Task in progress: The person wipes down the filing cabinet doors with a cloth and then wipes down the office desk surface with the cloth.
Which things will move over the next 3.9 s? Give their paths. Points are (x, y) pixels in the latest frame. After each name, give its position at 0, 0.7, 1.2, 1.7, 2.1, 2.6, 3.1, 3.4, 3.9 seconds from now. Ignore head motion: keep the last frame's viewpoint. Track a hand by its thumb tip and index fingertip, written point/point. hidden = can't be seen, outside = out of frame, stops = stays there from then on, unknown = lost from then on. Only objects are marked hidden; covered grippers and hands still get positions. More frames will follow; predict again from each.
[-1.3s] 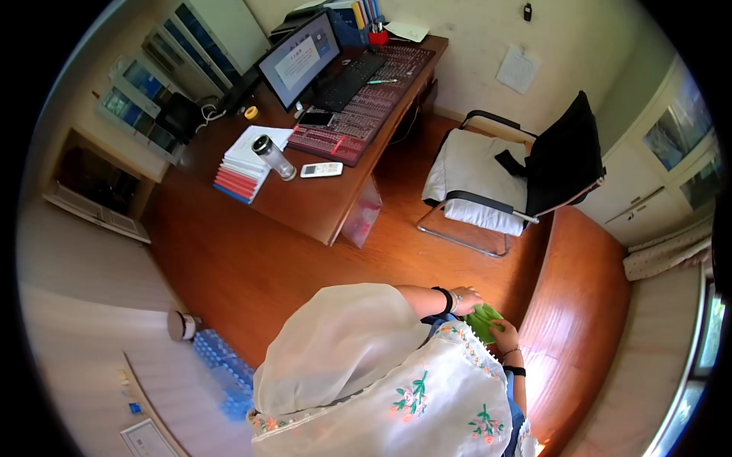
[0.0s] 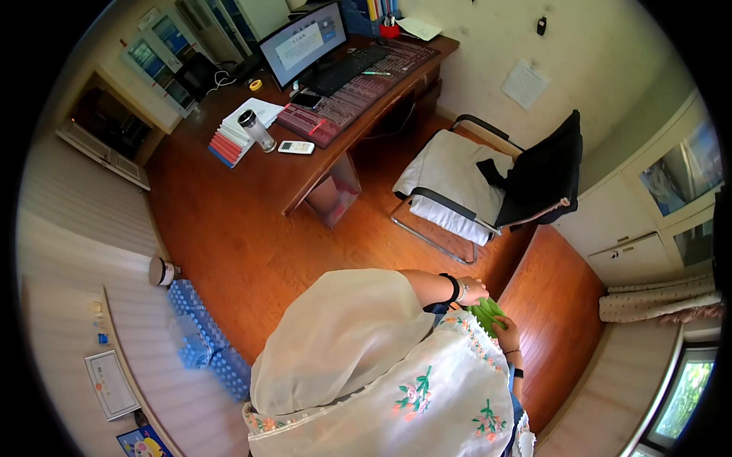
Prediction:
green cloth: (487, 315) (501, 359) (514, 379) (508, 395) (519, 394) (556, 384) (631, 379) (629, 393) (653, 395)
left hand: (475, 303)/(482, 298) (492, 353)/(500, 351) (504, 373)/(512, 371) (513, 375)/(516, 375) (522, 380)/(528, 379) (559, 372)/(564, 372) (631, 369)/(634, 369) (635, 383)/(636, 383) (654, 390)/(656, 388)
right hand: (493, 324)/(494, 318) (498, 375)/(499, 370) (505, 390)/(508, 385) (509, 395)/(510, 391) (519, 401)/(522, 396) (553, 393)/(554, 388) (628, 393)/(627, 389) (626, 404)/(626, 401) (650, 405)/(650, 402)

